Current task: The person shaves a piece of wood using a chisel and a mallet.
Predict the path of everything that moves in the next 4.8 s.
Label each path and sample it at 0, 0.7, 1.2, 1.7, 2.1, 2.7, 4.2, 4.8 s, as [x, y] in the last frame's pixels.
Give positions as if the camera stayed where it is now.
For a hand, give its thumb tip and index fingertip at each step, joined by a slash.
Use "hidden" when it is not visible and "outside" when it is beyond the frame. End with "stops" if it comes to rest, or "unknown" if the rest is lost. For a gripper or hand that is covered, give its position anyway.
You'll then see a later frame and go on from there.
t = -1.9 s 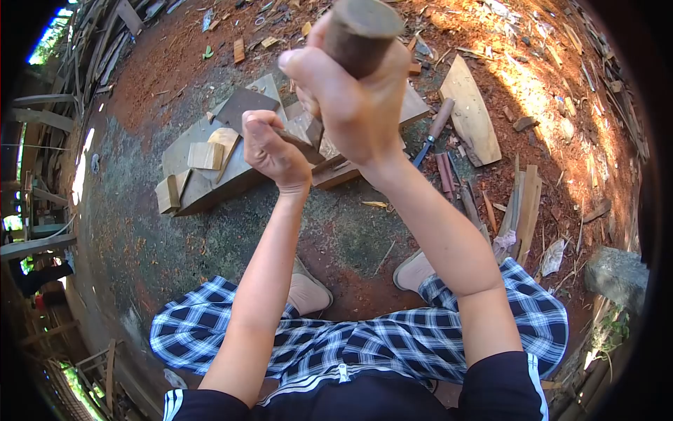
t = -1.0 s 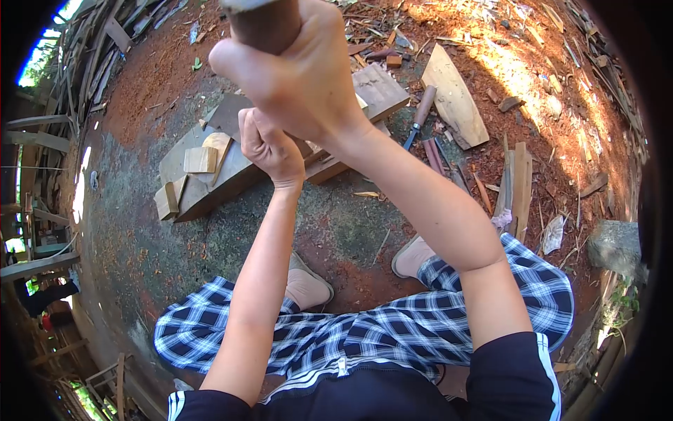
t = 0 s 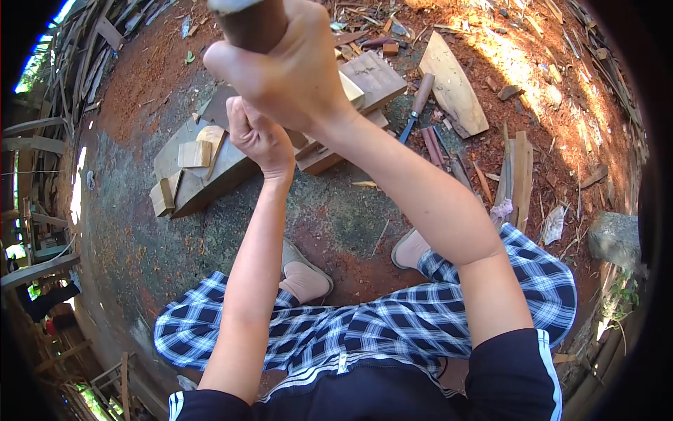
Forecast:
chisel with thick round brown handle: [259, 29] [267, 17] [267, 15] [287, 26] [275, 14] [251, 26] [201, 50] [248, 79]
narrow rough wood strip: [294, 138] [291, 134] [283, 123] [283, 125] [282, 124] [278, 126] [281, 132] [309, 190]
pale wooden club used as mallet: [349, 87] [349, 87] [349, 87] [349, 87] [349, 87] [349, 87] [349, 87] [322, 75]
left hand: [247, 101]/[261, 117] [235, 90]/[253, 108] [239, 86]/[254, 106] [232, 85]/[253, 105] [233, 82]/[253, 101] [232, 89]/[252, 101] [264, 103]/[256, 85] [279, 65]/[266, 66]
right hand: [205, 39]/[219, 43] [213, 29]/[223, 24] [231, 15]/[241, 17] [247, 17]/[261, 26] [238, 14]/[252, 25] [214, 43]/[227, 45] [144, 90]/[195, 60] [313, 77]/[338, 58]

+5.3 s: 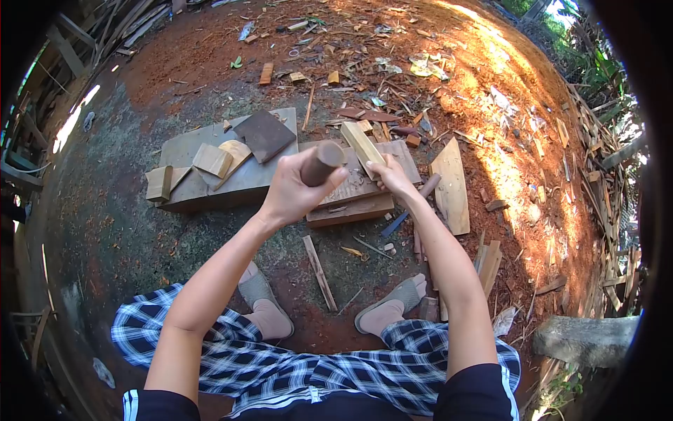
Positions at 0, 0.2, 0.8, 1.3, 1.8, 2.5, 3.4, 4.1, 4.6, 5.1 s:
chisel with thick round brown handle: [318, 171] [326, 184] [270, 146] [271, 147] [209, 141] [235, 135] [329, 126] [326, 133] [323, 136] [314, 128]
narrow rough wood strip: [320, 274] [320, 274] [320, 274] [318, 272] [306, 241] [324, 152] [333, 178] [330, 178] [327, 185] [327, 185]
pale wooden club used as mallet: [364, 151] [361, 149] [395, 135] [402, 156] [402, 156] [402, 156] [402, 156] [402, 156] [402, 156] [394, 125]
left hand: [346, 172]/[337, 171] [345, 191]/[338, 182] [301, 130]/[297, 130] [306, 128]/[302, 132] [218, 89]/[215, 89] [261, 96]/[255, 95] [345, 101]/[337, 108] [329, 99]/[323, 106] [329, 107]/[321, 110] [333, 117]/[328, 124]
right hand: [367, 166]/[378, 159] [368, 171]/[386, 160] [398, 161]/[414, 147] [332, 296]/[323, 294] [310, 257]/[306, 233] [328, 164]/[316, 153] [325, 214]/[346, 178] [329, 214]/[347, 192] [384, 168]/[402, 151] [397, 144]/[402, 141]

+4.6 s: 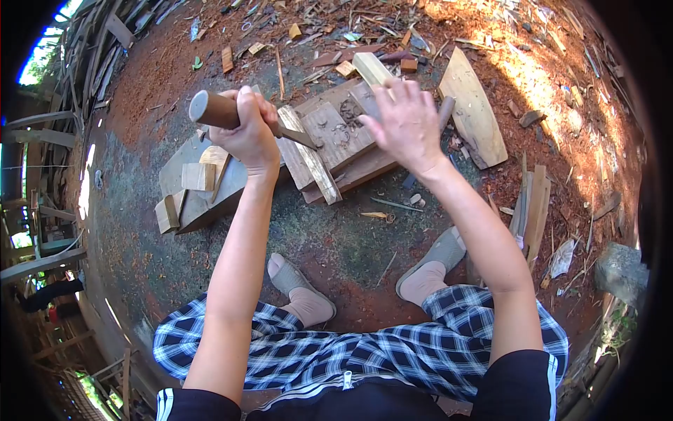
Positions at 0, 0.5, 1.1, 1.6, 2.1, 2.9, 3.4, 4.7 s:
chisel with thick round brown handle: [258, 122] [248, 115] [246, 139] [245, 152] [208, 146] [242, 107] [220, 147] [250, 110]
pale wooden club used as mallet: [379, 78] [356, 61] [205, 124] [306, 81] [376, 82] [380, 80] [373, 87] outside
left hand: [247, 88]/[240, 94] [263, 93]/[262, 103] [288, 102]/[278, 101] [206, 146]/[213, 150] [151, 127]/[165, 135] [208, 68]/[218, 84] [196, 102]/[199, 115] [263, 89]/[258, 98]
right hand: [366, 117]/[380, 89] [366, 85]/[378, 76] [247, 170]/[193, 113] [331, 118]/[320, 73] [387, 105]/[388, 75] [390, 106]/[393, 74] [381, 110]/[384, 80] [282, 3]/outside

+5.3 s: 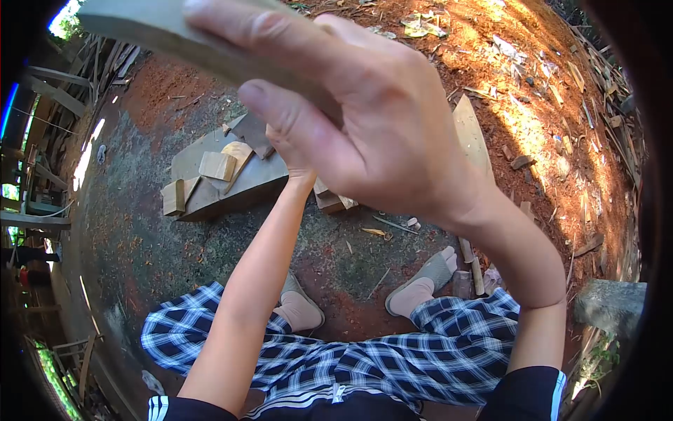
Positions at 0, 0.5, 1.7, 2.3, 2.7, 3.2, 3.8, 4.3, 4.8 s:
chisel with thick round brown handle: hidden hidden [274, 142] [306, 102] [288, 97] [272, 111] [301, 108] [299, 110] [295, 114]
narrow rough wood strip: [331, 170] [331, 170] [331, 170] [331, 170] [335, 156] [326, 151] [336, 173] stops
pale wooden club used as mallet: [216, 47] [247, 96] [348, 95] [374, 129] [364, 145] [364, 147] [371, 153] [374, 107] [238, 38]
left hand: [313, 108]/[302, 107] [308, 105]/[298, 105] [279, 112]/[276, 123] [325, 87]/[320, 99] [304, 71]/[299, 86] [249, 73]/[247, 89] [310, 68]/[305, 86] [321, 87]/[315, 104] [327, 102]/[313, 100]
right hand: [271, 105]/[234, 53] [287, 131]/[257, 105] [360, 119]/[360, 88] [378, 154]/[385, 128] [348, 182]/[376, 142] [346, 183]/[375, 144] [365, 184]/[387, 156] [367, 144]/[392, 107] [291, 77]/[239, 36]

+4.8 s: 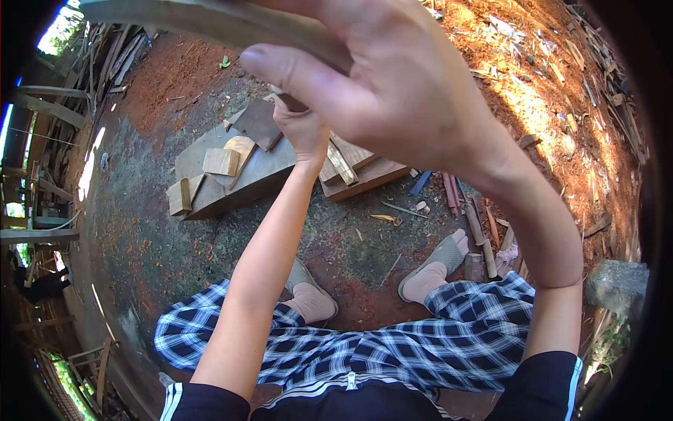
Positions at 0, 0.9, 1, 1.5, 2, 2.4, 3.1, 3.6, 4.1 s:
chisel with thick round brown handle: [294, 103] [292, 102] [291, 102] [290, 102] [286, 103] [274, 105] [293, 115] [301, 96] [298, 103]
narrow rough wood strip: [336, 158] [336, 158] [336, 158] [336, 158] [330, 152] [326, 143] [335, 157] stops
pale wooden club used as mallet: [226, 26] [212, 40] [280, 91] [292, 67] [360, 143] [363, 143] [365, 142] [373, 143] [372, 70]
left hand: [326, 88]/[311, 87] [310, 93]/[305, 96] [318, 94]/[309, 93] [312, 87]/[305, 84] [306, 80]/[299, 89] [254, 69]/[255, 85] [298, 76]/[291, 91] [325, 72]/[318, 88] [318, 78]/[315, 98]
right hand: [284, 60]/[227, 25] [279, 97]/[226, 69] [305, 108]/[262, 82] [321, 119]/[302, 70] [337, 183]/[374, 148] [338, 182]/[379, 148] [337, 176]/[379, 150] [357, 175]/[389, 152] [364, 110]/[397, 72]

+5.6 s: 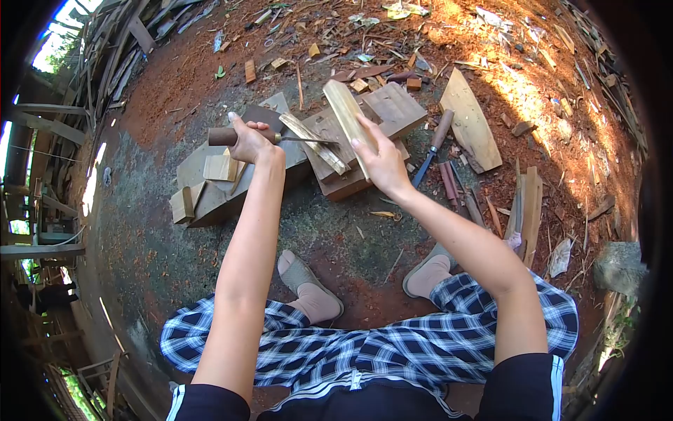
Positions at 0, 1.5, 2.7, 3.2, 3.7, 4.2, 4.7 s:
chisel with thick round brown handle: [269, 138] [277, 108] [284, 98] [281, 100] [281, 118] [276, 116] [274, 72]
narrow rough wood strip: [314, 144] [314, 144] [314, 144] [314, 144] [314, 144] [331, 145] [332, 145]
pale wooden club used as mallet: [351, 124] [361, 121] [270, 58] [267, 50] [353, 102] [355, 131] [356, 122]
left hand: [230, 110]/[241, 125] [261, 65]/[263, 85] [304, 82]/[301, 86] [300, 87]/[298, 90] [266, 82]/[273, 97] [238, 85]/[248, 99] [290, 49]/[288, 63]
right hand: [352, 142]/[357, 114] [364, 150]/[383, 120] [294, 68]/[272, 35] [282, 83]/[258, 59] [356, 131]/[365, 97] [355, 165]/[376, 129] [361, 153]/[379, 121]

